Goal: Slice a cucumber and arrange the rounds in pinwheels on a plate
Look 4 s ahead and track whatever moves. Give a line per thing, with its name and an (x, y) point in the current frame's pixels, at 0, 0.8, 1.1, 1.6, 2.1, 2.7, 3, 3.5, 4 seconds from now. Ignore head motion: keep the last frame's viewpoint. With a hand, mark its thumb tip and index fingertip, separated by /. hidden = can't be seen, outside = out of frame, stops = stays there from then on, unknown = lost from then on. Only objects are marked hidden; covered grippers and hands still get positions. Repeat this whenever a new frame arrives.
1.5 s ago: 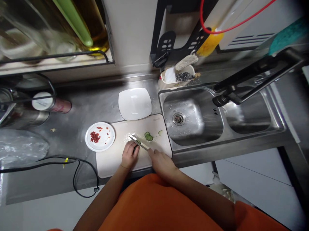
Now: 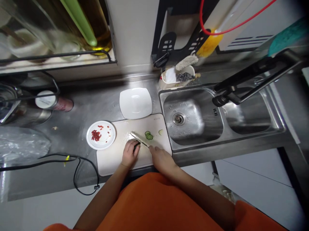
right hand: (156, 153)/(151, 150) (157, 156)/(152, 154) (156, 155)/(152, 154) (152, 151)/(149, 150) (147, 147)/(145, 147) (155, 150)/(151, 148) (156, 156)/(152, 154) (155, 155)/(152, 154) (153, 152)/(149, 152)

